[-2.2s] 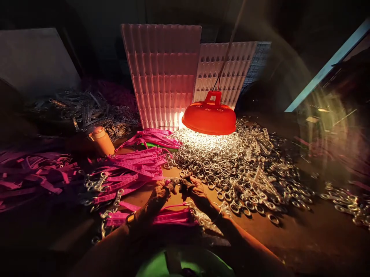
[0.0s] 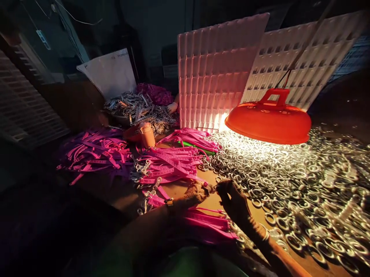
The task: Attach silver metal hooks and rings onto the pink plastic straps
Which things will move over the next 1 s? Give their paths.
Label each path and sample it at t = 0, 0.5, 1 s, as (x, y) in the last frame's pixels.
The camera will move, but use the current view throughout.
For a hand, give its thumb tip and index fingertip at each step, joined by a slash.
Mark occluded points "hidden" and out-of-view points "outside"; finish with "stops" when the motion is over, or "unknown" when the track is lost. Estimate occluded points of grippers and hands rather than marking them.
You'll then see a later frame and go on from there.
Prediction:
silver metal ring: (217, 185) (221, 179) (217, 185)
left hand: (211, 182)/(211, 189) (209, 174)/(212, 183) unknown
right hand: (219, 186)/(220, 187) (223, 177)/(225, 181) (219, 185)/(220, 186)

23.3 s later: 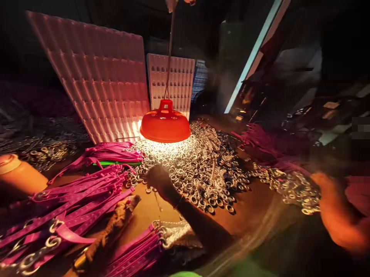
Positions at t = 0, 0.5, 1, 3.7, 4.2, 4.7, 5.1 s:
silver metal ring: hidden (141, 190) (139, 199) hidden hidden hidden hidden
pink plastic strap: hidden hidden hidden (119, 203) (139, 219) (132, 203) (125, 200)
silver metal hook with chain: hidden hidden hidden (213, 169) (158, 198) (160, 155) (158, 152)
right hand: (148, 170)/(150, 176) (140, 184)/(142, 194) (139, 199)/(143, 201) (207, 182)/(205, 182) (161, 207)/(157, 207) (158, 164)/(156, 160) (159, 161)/(155, 157)

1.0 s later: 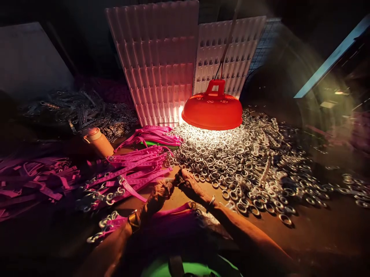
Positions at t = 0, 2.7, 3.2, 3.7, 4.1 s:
pink plastic strap: hidden (160, 178) (179, 195) (171, 180) (165, 176)
silver metal hook with chain: hidden (269, 169) (197, 183) (200, 142) (197, 139)
left hand: (178, 181)/(174, 189) (155, 180)/(157, 174) unknown
right hand: (178, 179)/(181, 181) (255, 182)/(252, 181) (200, 192)/(195, 190) (196, 150)/(195, 146) (198, 148)/(194, 143)

